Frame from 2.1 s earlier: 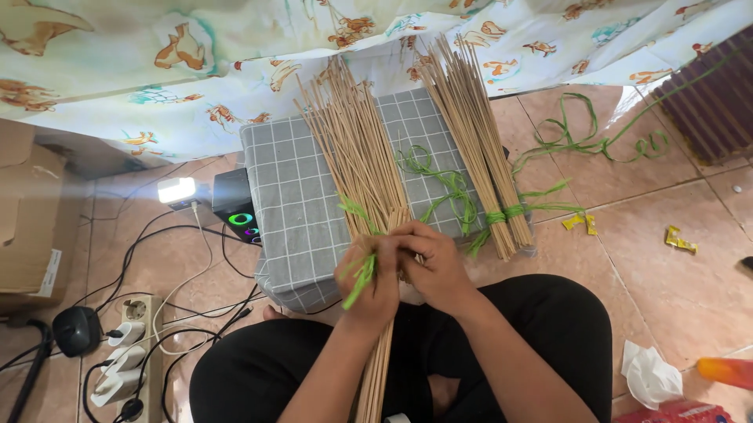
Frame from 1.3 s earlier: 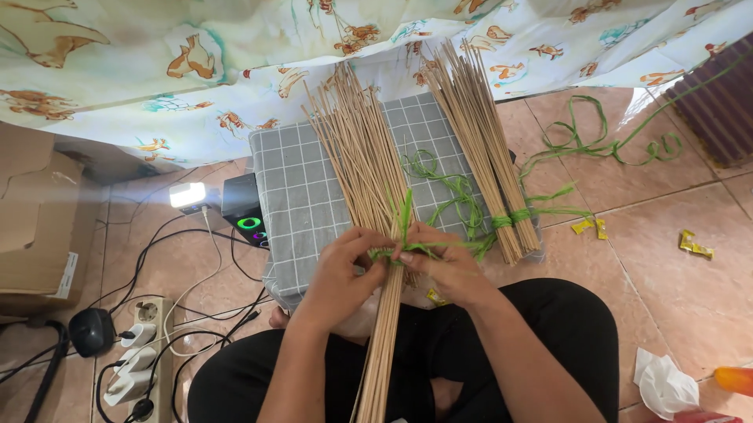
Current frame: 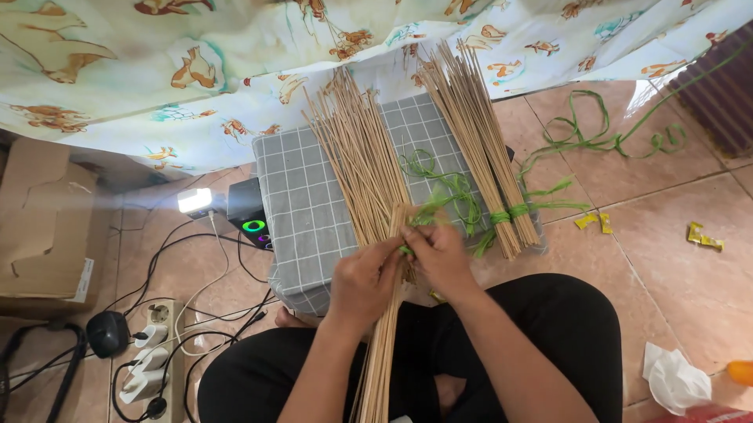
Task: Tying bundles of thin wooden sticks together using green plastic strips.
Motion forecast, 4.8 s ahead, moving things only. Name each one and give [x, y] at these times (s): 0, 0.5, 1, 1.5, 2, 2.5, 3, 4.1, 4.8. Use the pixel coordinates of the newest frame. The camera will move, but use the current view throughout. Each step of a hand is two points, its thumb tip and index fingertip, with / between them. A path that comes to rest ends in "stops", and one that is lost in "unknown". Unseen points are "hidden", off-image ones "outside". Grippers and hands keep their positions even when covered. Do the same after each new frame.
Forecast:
bundle of thin wooden sticks: [382, 343] [381, 341] [374, 333] [383, 335] [372, 334] [430, 262] [558, 114] [509, 120] [484, 128]
green plastic strip: [407, 244] [398, 245] [389, 247] [396, 252] [381, 249] [559, 194] [558, 238] [527, 229] [500, 217]
left hand: [394, 251]/[400, 242] [388, 245]/[395, 255] [378, 234]/[379, 237] [371, 235]/[375, 225] [346, 235]/[345, 213] [275, 256]/[273, 228] [275, 250]/[265, 264] [272, 247]/[261, 257] [269, 242]/[262, 252]
right hand: [404, 229]/[408, 226] [406, 247]/[423, 211] [403, 243]/[411, 268] [428, 237]/[429, 256] [420, 249]/[419, 253] [556, 206]/[556, 196] [574, 233]/[591, 222] [541, 199]/[557, 179] [496, 194]/[521, 177]

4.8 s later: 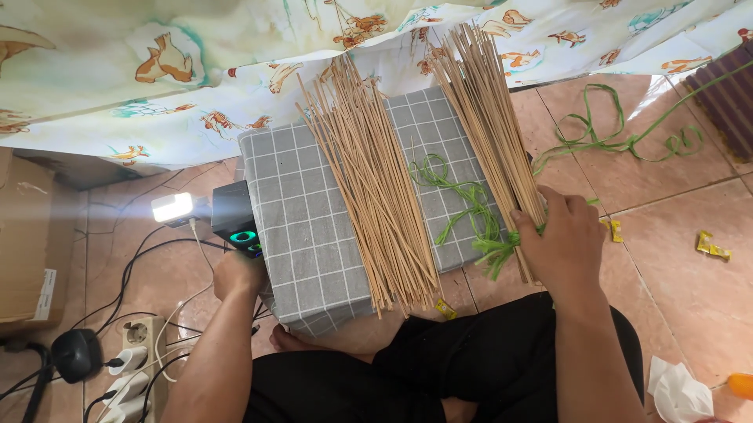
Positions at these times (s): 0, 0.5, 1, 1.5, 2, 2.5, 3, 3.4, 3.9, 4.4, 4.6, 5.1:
bundle of thin wooden sticks: [500, 135] [507, 158] stops
bundle of thin wooden sticks: [373, 188] [373, 188] [373, 188] [364, 190] [364, 196] [365, 197] [365, 198] [364, 203] [366, 204] [373, 222] [365, 240] [351, 240]
green plastic strip: [518, 237] [545, 232] stops
left hand: [256, 256]/[249, 265] [257, 256]/[248, 267] [256, 257]/[248, 267] [258, 259]/[247, 267] [258, 260]/[250, 265] [256, 258]/[256, 266] [261, 260]/[252, 265] [261, 259]/[251, 264] [251, 270]/[240, 273] [269, 275]/[262, 275] [347, 285]/[338, 278] [392, 264]/[391, 253]
right hand: [514, 213]/[540, 192] [409, 262]/[444, 221] [370, 281]/[422, 223] [371, 290]/[410, 232] [380, 293]/[409, 238] [383, 291]/[418, 238] [384, 296]/[409, 241] [376, 295]/[416, 236] [377, 303]/[405, 243] [390, 323]/[407, 256] [398, 337]/[401, 267] [399, 352]/[384, 296]

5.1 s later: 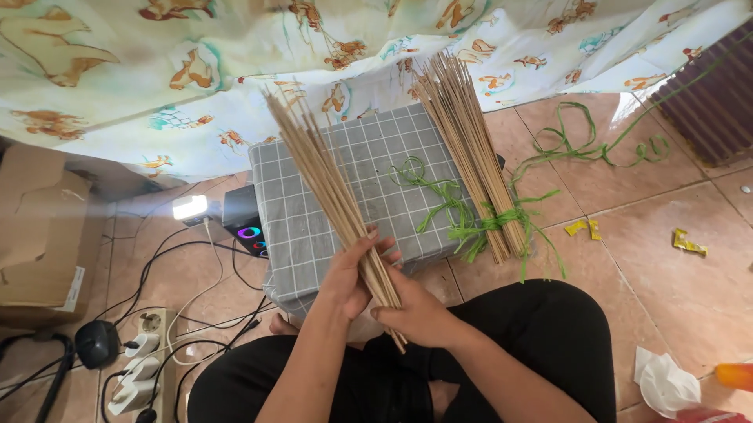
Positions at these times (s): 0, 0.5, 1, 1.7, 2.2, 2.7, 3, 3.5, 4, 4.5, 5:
bundle of thin wooden sticks: [335, 211] [317, 221] [310, 206] [318, 161] [421, 85] [406, 93] [398, 88] [406, 88] [218, 98] [346, 98] [358, 100]
green plastic strip: [438, 189] [438, 189] [438, 189] [438, 189] [438, 189] [438, 189] [438, 189] [438, 189] [438, 189] [414, 176] [373, 184]
left hand: [372, 235]/[374, 231] [353, 239]/[351, 232] [359, 237]/[362, 235] [388, 233]/[394, 230] [409, 205]/[393, 196] [385, 192]/[377, 197] [388, 188]/[377, 201] [393, 191]/[381, 201] [342, 195]/[346, 185] [364, 204]/[370, 196] [347, 201]/[348, 206]
right hand: [379, 312]/[367, 266] [382, 289]/[388, 274] [406, 278]/[396, 257] [406, 268]/[400, 256] [356, 192]/[356, 171] [337, 156]/[347, 131] [327, 159]/[338, 144] [349, 156]/[355, 153] [404, 121]/[404, 91] [406, 199]/[408, 186] [395, 189]/[386, 184]

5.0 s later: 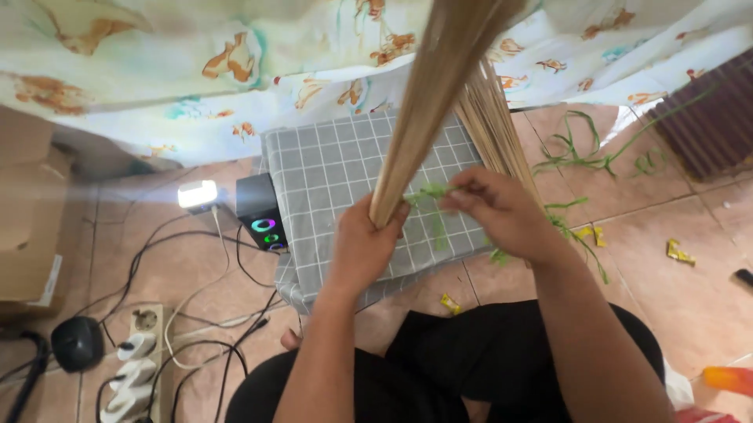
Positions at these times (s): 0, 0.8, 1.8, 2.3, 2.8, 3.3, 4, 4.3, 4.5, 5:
bundle of thin wooden sticks: [426, 106] [310, 117] [290, 96] [395, 99] [314, 131] [270, 182] [288, 286] [337, 285] [434, 228] [386, 247]
green plastic strip: [433, 195] [448, 182] [273, 232] [412, 203] [437, 200] [425, 193] [419, 193] [461, 140] [451, 158] [443, 220]
left hand: [405, 212]/[401, 215] [354, 205]/[353, 202] [338, 204]/[332, 199] [409, 206]/[405, 210] [414, 201]/[422, 235] [410, 218]/[417, 231] [404, 270]/[398, 268] [432, 263]/[415, 261] [460, 258]/[431, 261] [463, 220]/[467, 223]
right hand: [456, 202]/[445, 195] [668, 164]/[672, 145] [564, 169]/[586, 143] [459, 202]/[451, 182] [408, 291]/[411, 272] [425, 272]/[423, 257] [451, 270]/[443, 247] [491, 195]/[484, 166] [461, 207]/[450, 199] [459, 233]/[452, 238]

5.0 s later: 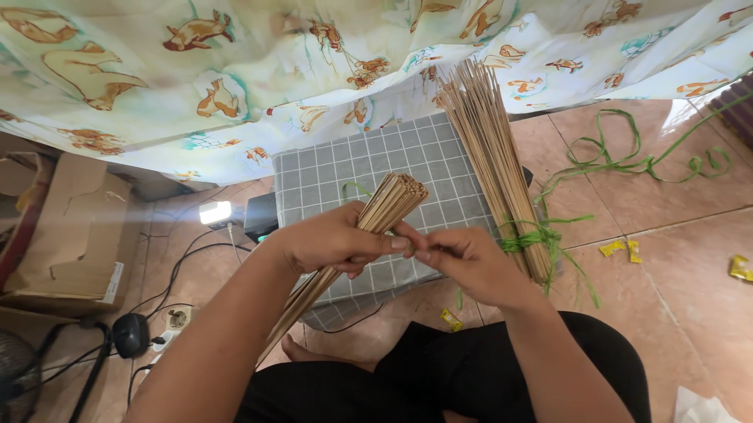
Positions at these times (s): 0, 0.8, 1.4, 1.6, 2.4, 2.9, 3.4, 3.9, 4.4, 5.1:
bundle of thin wooden sticks: [324, 270] [307, 230] [274, 290] [294, 332] [298, 277] [315, 293] [204, 270] [240, 287] [237, 284] [245, 288]
green plastic strip: [406, 241] [389, 182] [402, 183] [412, 186] [365, 202] [388, 199] [365, 216] [426, 290] [424, 262] [436, 305]
left hand: [401, 245]/[417, 246] [388, 180]/[372, 188] [354, 279]/[329, 286] [389, 344]/[370, 332] [370, 269]/[361, 276] [399, 279]/[378, 275] [348, 222]/[337, 224] [387, 282]/[384, 292] [375, 260]/[377, 266] [395, 310]/[388, 293]
right hand: [421, 254]/[413, 260] [388, 251]/[390, 199] [440, 211]/[428, 210] [420, 221]/[410, 223] [397, 255]/[389, 274] [402, 255]/[385, 261] [417, 264]/[405, 267] [427, 245]/[421, 242] [418, 292]/[420, 295] [416, 287]/[414, 290]

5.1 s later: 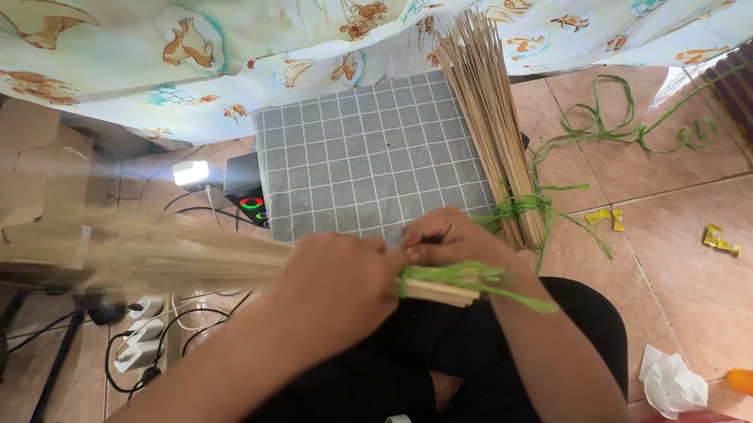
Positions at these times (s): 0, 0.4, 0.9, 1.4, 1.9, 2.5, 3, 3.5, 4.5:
bundle of thin wooden sticks: [224, 261] [214, 268] [268, 289] [244, 292] [235, 279] [274, 275] [281, 272] [283, 283] [391, 260]
green plastic strip: [429, 276] [379, 201] [410, 260] [388, 255] [402, 267] [419, 284] [429, 278] [444, 271] [420, 258]
left hand: [388, 282]/[380, 264] [354, 225]/[343, 219] [387, 269]/[381, 269] [369, 280]/[360, 271] [373, 269]/[366, 274] [390, 279]/[382, 281] [400, 271]/[393, 272] [413, 270]/[404, 275] [408, 264]/[425, 254]
right hand: [409, 258]/[406, 261] [389, 251]/[383, 256] [410, 237]/[404, 235] [413, 304]/[410, 304] [430, 267]/[408, 260] [431, 250]/[426, 243] [443, 237]/[438, 228] [465, 236]/[454, 229] [439, 244]/[416, 234]

